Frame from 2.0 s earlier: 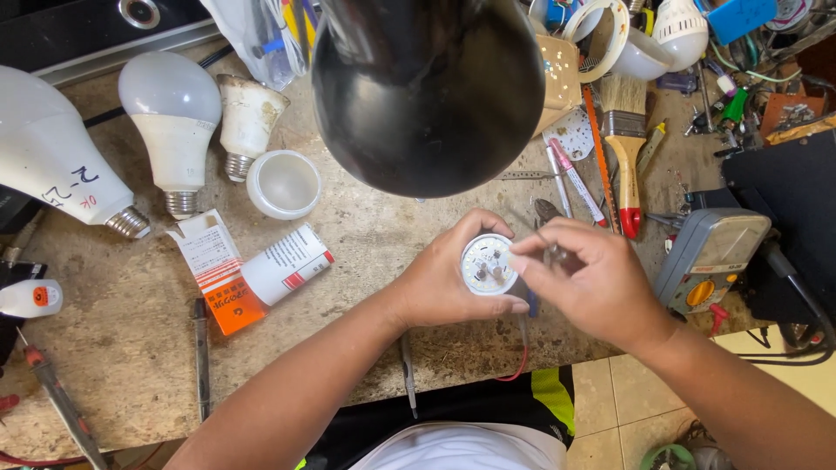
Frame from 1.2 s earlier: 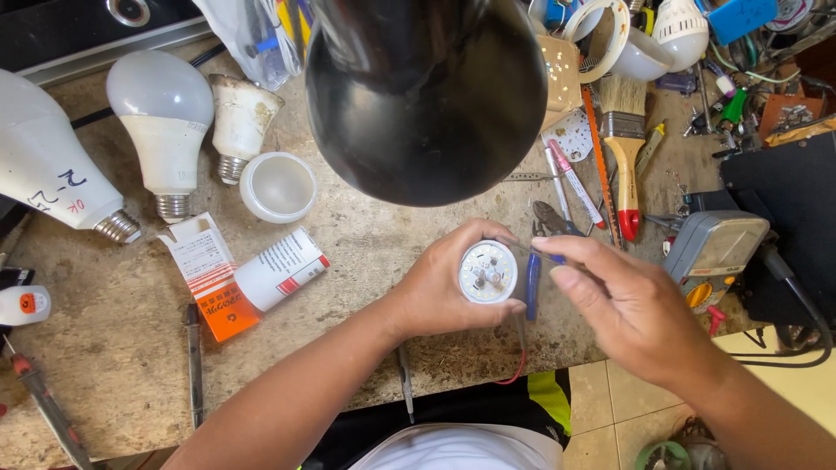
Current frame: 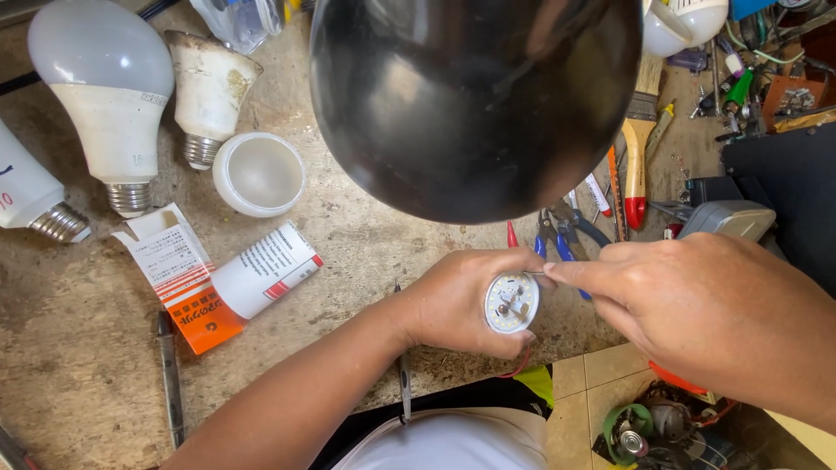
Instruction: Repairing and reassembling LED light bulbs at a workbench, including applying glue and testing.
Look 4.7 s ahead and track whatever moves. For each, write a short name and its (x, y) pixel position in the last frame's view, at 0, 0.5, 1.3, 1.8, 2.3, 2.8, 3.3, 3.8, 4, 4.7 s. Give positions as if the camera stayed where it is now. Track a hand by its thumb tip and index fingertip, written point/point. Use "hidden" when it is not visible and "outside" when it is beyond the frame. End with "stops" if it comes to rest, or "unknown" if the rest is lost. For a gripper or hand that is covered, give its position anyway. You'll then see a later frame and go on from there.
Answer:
white LED bulb body: (511, 303) (515, 308) (509, 300) (511, 303) (511, 307) (508, 282) (510, 276) (506, 275) (505, 277) (483, 249)
small screwdriver with translucent handle: (538, 273) (543, 278) (531, 270) (547, 291) (545, 296) (556, 279) (541, 301) (539, 300) (534, 306) (503, 283)
left hand: (523, 340)/(549, 274) (521, 341)/(552, 285) (525, 334)/(537, 287) (522, 344)/(547, 292) (515, 345)/(542, 297) (532, 343)/(512, 258) (533, 326)/(545, 254) (525, 311)/(536, 255) (534, 323)/(519, 249) (515, 306)/(516, 231)
right hand: (603, 301)/(552, 270) (602, 306)/(550, 281) (599, 305)/(545, 271) (616, 323)/(566, 291) (640, 336)/(560, 298) (617, 314)/(579, 281) (599, 339)/(565, 305) (600, 338)/(560, 299) (600, 343)/(555, 305) (560, 321)/(519, 276)

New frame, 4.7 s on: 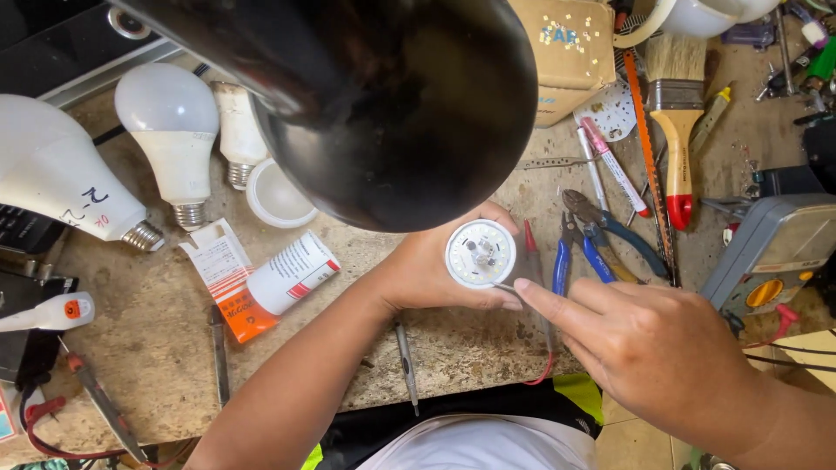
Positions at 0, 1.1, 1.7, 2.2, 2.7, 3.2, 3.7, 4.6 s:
white LED bulb body: (479, 255) (476, 243) (477, 246) (480, 251) (470, 239) (497, 246) (494, 244) (484, 233)
small screwdriver with translucent handle: (509, 289) (501, 276) (498, 289) (500, 282) (497, 275) (576, 253) (529, 258) hidden
left hand: (511, 311)/(513, 237) (510, 283)/(496, 206) (511, 285)/(499, 213) (511, 271)/(501, 221) (519, 272)/(489, 217) (524, 279)/(511, 207) (520, 277)/(507, 207) (512, 269)/(494, 203)
right hand: (571, 329)/(524, 282) (557, 319)/(508, 270) (548, 323)/(501, 277) (545, 322)/(503, 276) (537, 311)/(508, 273) (519, 263)/(521, 241) (500, 258)/(503, 238) (479, 228)/(473, 204)

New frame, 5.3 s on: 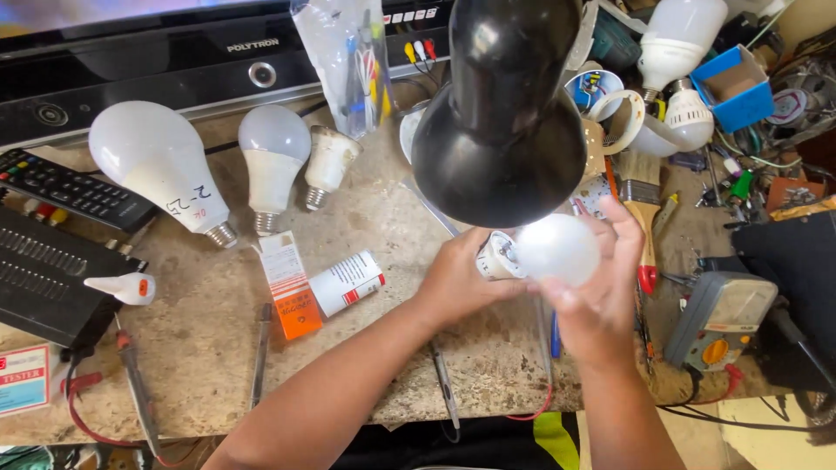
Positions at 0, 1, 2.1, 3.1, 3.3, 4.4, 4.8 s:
white LED bulb body: (498, 257) (502, 275) (508, 278) (504, 292) (505, 291) (511, 278) (513, 278)
frosted bulb dome: (558, 252) (540, 267) (529, 259) (539, 263) (536, 265) (544, 265) (547, 266)
left hand: (535, 290)/(512, 228) (533, 305)/(521, 239) (533, 298)/(507, 260) (520, 240)/(529, 268) (515, 239)/(525, 268) (545, 307)/(528, 250) (544, 308)/(532, 252)
right hand: (549, 285)/(605, 207) (541, 291)/(552, 233) (534, 251)/(521, 234) (560, 235)/(531, 249) (538, 242)/(519, 255) (530, 262)/(525, 240) (532, 262)/(526, 241)

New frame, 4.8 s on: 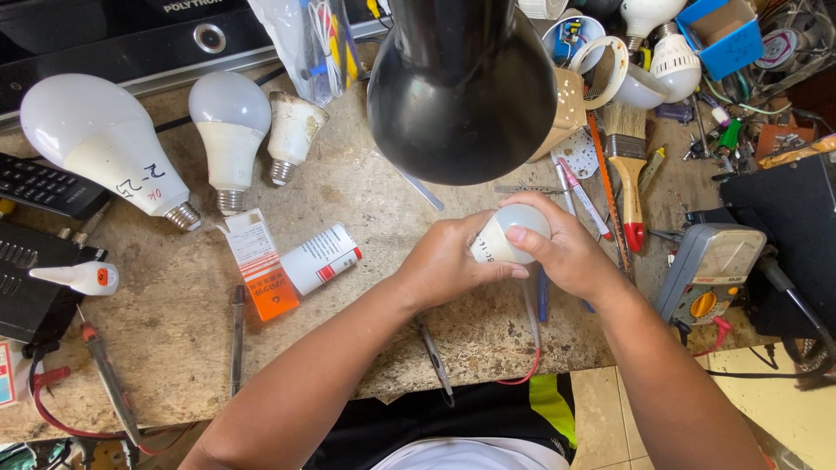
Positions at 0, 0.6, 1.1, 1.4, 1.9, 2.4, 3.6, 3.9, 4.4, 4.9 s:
white LED bulb body: (490, 243) (497, 248) (499, 257) (504, 249) (476, 210) (449, 228) stops
frosted bulb dome: (524, 228) (529, 234) (526, 241) (532, 236) (497, 199) (485, 206) stops
small white glue bottle: (91, 278) (91, 278) (91, 278) (91, 278) (91, 278) (121, 266) (505, 280) (508, 318) (499, 335) (500, 329)
white conical glue cap: (44, 274) (44, 274) (44, 274) (44, 274) (44, 274) (87, 324) (541, 262) (546, 305) (529, 329) (535, 325)
left hand: (521, 271)/(508, 215) (521, 272)/(512, 220) (518, 279)/(507, 227) (515, 280)/(512, 218) (477, 246)/(458, 183) (319, 462)/(306, 446) (534, 292)/(541, 300) (548, 347)/(550, 337) (542, 361)/(528, 325) (534, 361)/(525, 328)
right hand: (508, 225)/(502, 204) (512, 237)/(503, 207) (521, 240)/(509, 207) (527, 243)/(520, 209) (226, 328)/(209, 286) (70, 303)/(79, 283) (537, 263)/(523, 267) (538, 304)/(521, 293) (523, 335)/(511, 319) (528, 331)/(517, 313)

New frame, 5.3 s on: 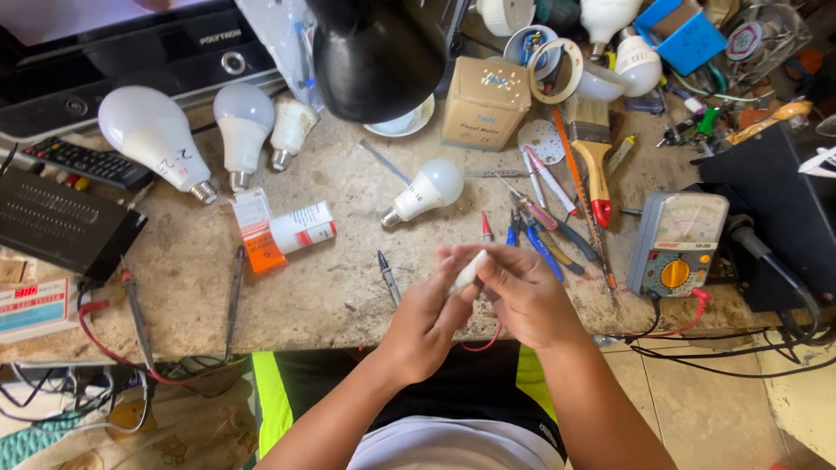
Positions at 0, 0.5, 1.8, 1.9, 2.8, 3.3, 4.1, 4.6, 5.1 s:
small white glue bottle: (465, 277) (448, 283) (395, 275) (386, 279) (377, 281) (368, 289) (376, 283) (379, 321) (360, 363)
white conical glue cap: (481, 257) (576, 217) (496, 196) stops
thin white-handled pointed tool: (534, 180) (534, 180) (534, 180) (534, 180) (534, 180) (534, 180) (534, 180) (525, 170) (473, 231)
left hand: (472, 288)/(484, 278) (460, 290)/(453, 309) (401, 276)/(412, 264) (390, 278)/(400, 266) (378, 277)/(388, 266) (368, 284)/(379, 271) (383, 280)/(393, 269) (379, 321)/(393, 309) (353, 355)/(372, 350)
right hand: (476, 257)/(453, 246) (597, 206)/(580, 207) (570, 241)/(578, 228) (570, 252)/(577, 240) (506, 167)/(500, 158) (588, 203)/(582, 189) (562, 256)/(564, 243) (531, 183)/(538, 178) unknown

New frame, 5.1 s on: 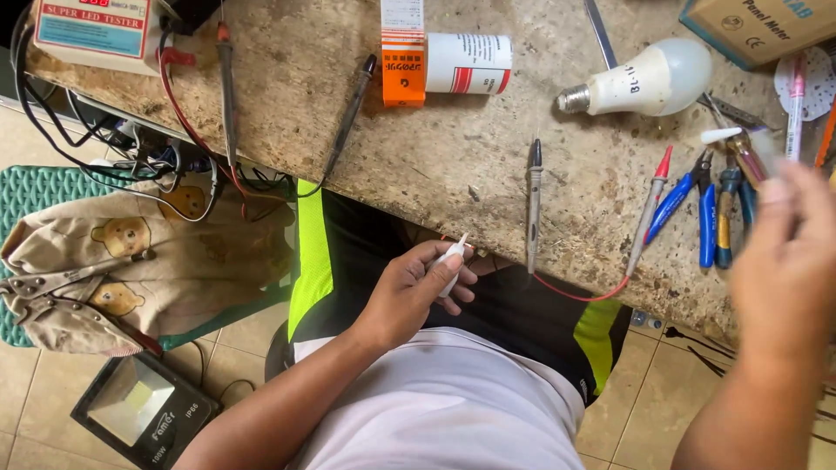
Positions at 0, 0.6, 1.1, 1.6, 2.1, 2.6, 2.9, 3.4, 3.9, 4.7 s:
small white glue bottle: (449, 265) (448, 262) (447, 260) (444, 261) (453, 259) (444, 254) (442, 254) (439, 252) (436, 252) (428, 267)
thin white-handled pointed tool: (658, 171) (505, 251) (486, 251) (503, 237) (512, 229) (514, 229) (503, 233) (466, 238) (471, 232) (501, 211)
left hand: (458, 258)/(471, 259) (458, 257)/(470, 262) (460, 257)/(474, 261) (464, 257)/(462, 252) (457, 253)/(465, 260) (458, 250)/(456, 257) (466, 258)/(459, 259) (462, 255)/(458, 251) (453, 246)/(454, 260) (437, 232)/(444, 259)

